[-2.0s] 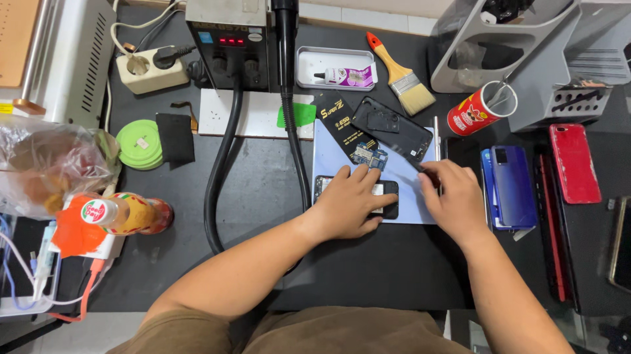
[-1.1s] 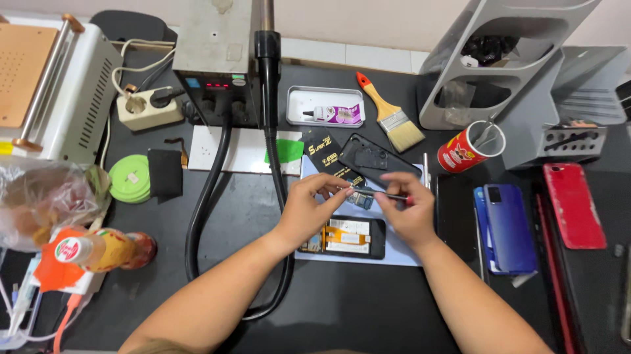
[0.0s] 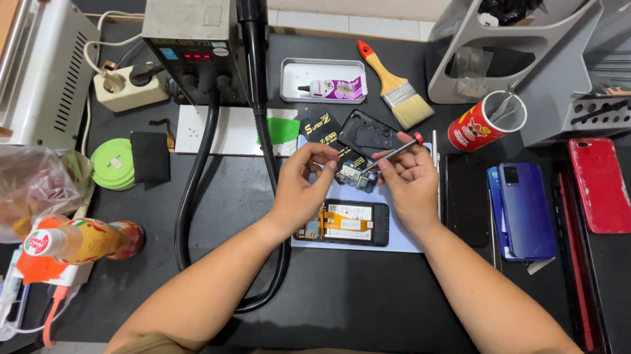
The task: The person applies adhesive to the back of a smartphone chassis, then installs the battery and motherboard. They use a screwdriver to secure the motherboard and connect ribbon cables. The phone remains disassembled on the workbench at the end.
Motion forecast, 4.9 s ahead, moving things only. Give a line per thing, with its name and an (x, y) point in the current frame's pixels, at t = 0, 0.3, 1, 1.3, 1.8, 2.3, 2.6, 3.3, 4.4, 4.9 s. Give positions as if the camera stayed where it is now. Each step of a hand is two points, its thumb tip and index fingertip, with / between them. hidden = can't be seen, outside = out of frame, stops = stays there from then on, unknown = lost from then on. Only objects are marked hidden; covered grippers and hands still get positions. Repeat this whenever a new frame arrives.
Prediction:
black precision screwdriver with red cap: (393, 152) (396, 151) (396, 150) (398, 152) (400, 160) (400, 165) (398, 167) (400, 176) (410, 199) (405, 202)
left hand: (335, 163)/(335, 154) (327, 171)/(333, 155) (331, 168)/(325, 166) (347, 179)/(337, 175) (348, 180)/(342, 172) (348, 181)/(337, 174) (348, 182)/(338, 175) (359, 193)/(348, 182) (378, 232)/(376, 205) (376, 233)/(375, 206)
right hand: (382, 162)/(398, 134) (381, 162)/(417, 134) (382, 162)/(421, 134) (383, 163)/(423, 134) (384, 167)/(427, 145) (385, 171)/(428, 151) (383, 173)/(426, 153) (381, 184)/(425, 166) (398, 203)/(431, 186) (392, 208)/(421, 190)

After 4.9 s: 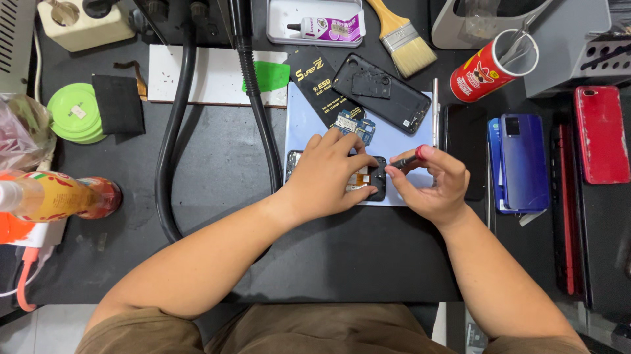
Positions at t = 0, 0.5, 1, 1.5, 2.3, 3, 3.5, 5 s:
black precision screwdriver with red cap: (405, 161) (398, 168) (399, 166) (401, 167) (400, 168) (393, 170) (389, 168) (417, 151)
left hand: (372, 194)/(372, 166) (371, 196)/(371, 166) (370, 196)/(370, 168) (371, 195)/(370, 167) (370, 194)/(370, 167) (370, 193)/(370, 166) (370, 192)/(369, 165) (373, 174)/(365, 171)
right hand: (390, 168)/(425, 147) (388, 173)/(415, 155) (391, 170)/(419, 156) (390, 172)/(417, 156) (389, 173)/(418, 153) (383, 178)/(409, 158) (381, 178)/(402, 159) (403, 160)/(456, 134)

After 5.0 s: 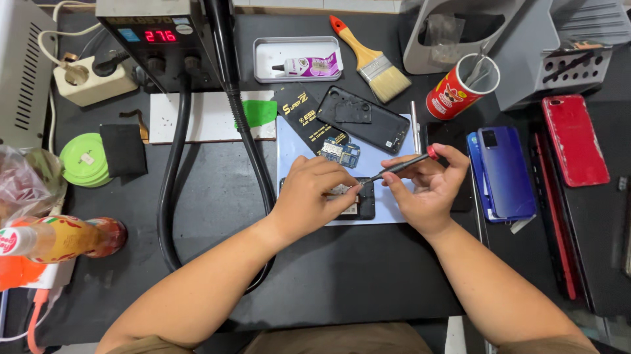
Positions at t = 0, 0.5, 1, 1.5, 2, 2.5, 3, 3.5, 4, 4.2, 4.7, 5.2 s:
black precision screwdriver with red cap: (398, 166) (397, 168) (399, 170) (405, 169) (414, 170) (405, 171) (383, 195) (372, 201) (380, 185) (382, 184) (385, 184) (394, 175)
left hand: (358, 191)/(350, 189) (358, 193)/(351, 189) (356, 192)/(352, 190) (356, 186)/(353, 182) (357, 192)/(349, 188) (354, 192)/(348, 188) (346, 191)/(343, 185) (345, 192)/(341, 187) (344, 189)/(339, 182) (343, 189)/(339, 183) (346, 191)/(348, 172) (354, 196)/(351, 165)
right hand: (387, 176)/(431, 148) (385, 178)/(429, 151) (388, 179)/(431, 153) (391, 179)/(435, 155) (396, 177)/(447, 161) (392, 180)/(438, 158) (371, 197)/(406, 190) (364, 201)/(393, 202) (372, 191)/(413, 184) (373, 190)/(415, 184) (375, 188)/(419, 180) (383, 181)/(430, 167)

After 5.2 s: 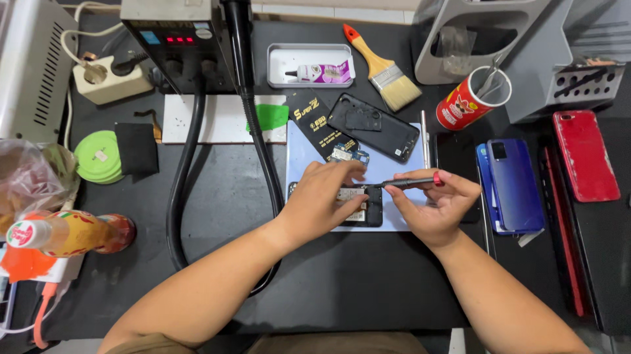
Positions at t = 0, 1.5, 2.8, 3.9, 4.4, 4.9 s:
black precision screwdriver with red cap: (403, 182) (409, 187) (395, 188) stops
left hand: (364, 201)/(362, 170) (366, 242)/(374, 204) (363, 245)/(375, 210) stops
right hand: (392, 187)/(440, 175) (398, 186)/(428, 170) (397, 193)/(410, 176) (387, 198)/(406, 178) (388, 199)/(407, 177) (385, 201)/(400, 180)

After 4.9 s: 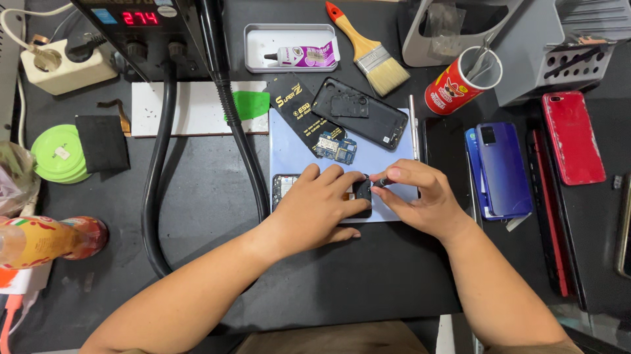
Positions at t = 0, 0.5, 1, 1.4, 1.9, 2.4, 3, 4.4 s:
black precision screwdriver with red cap: (384, 182) (387, 176) (396, 168) (394, 169) (396, 172) (392, 152) (386, 159) hidden
open smartphone chassis with battery and orange ribbon cable: (321, 197) (321, 197) (321, 197) (321, 197) (321, 197) (321, 197) (321, 203) (355, 133)
left hand: (353, 236)/(363, 205) (358, 235)/(363, 206) (355, 196)/(350, 182) (354, 191)/(348, 188) (355, 197)/(345, 179) (346, 225)/(348, 169) (347, 228)/(351, 179) (347, 195)/(304, 169)
right hand: (374, 191)/(391, 170) (381, 188)/(400, 161) (384, 181)/(425, 149) (384, 180)/(424, 151) (385, 179)/(429, 160) (392, 159)/(409, 161) (378, 164)/(382, 153) (365, 173)/(382, 130)

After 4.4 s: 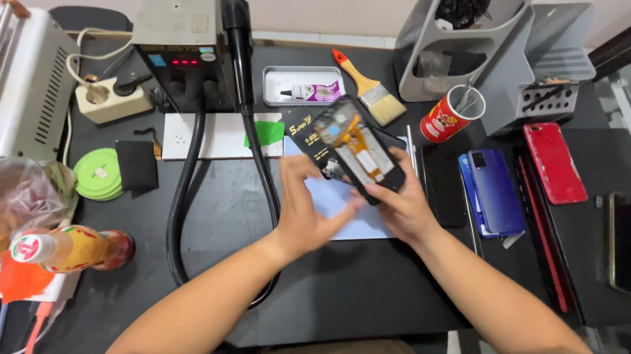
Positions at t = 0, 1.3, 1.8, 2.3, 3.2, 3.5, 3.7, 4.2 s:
open smartphone chassis with battery and orange ribbon cable: (359, 150) (332, 151) (343, 143) (356, 134) (344, 147) (338, 148) (338, 150) (333, 156)
left hand: (354, 201)/(317, 178) (333, 169)/(331, 150) (329, 161)/(337, 149) (336, 168)/(343, 150) (326, 160)/(333, 146) (318, 152)/(332, 150) (318, 152)/(331, 153) (321, 157)/(330, 147)
right hand: (369, 185)/(382, 148) (352, 180)/(341, 159) (357, 174)/(347, 152) (363, 168)/(359, 145) (357, 180)/(349, 154) (352, 185)/(346, 154) (352, 186)/(347, 155) (348, 190)/(339, 162)

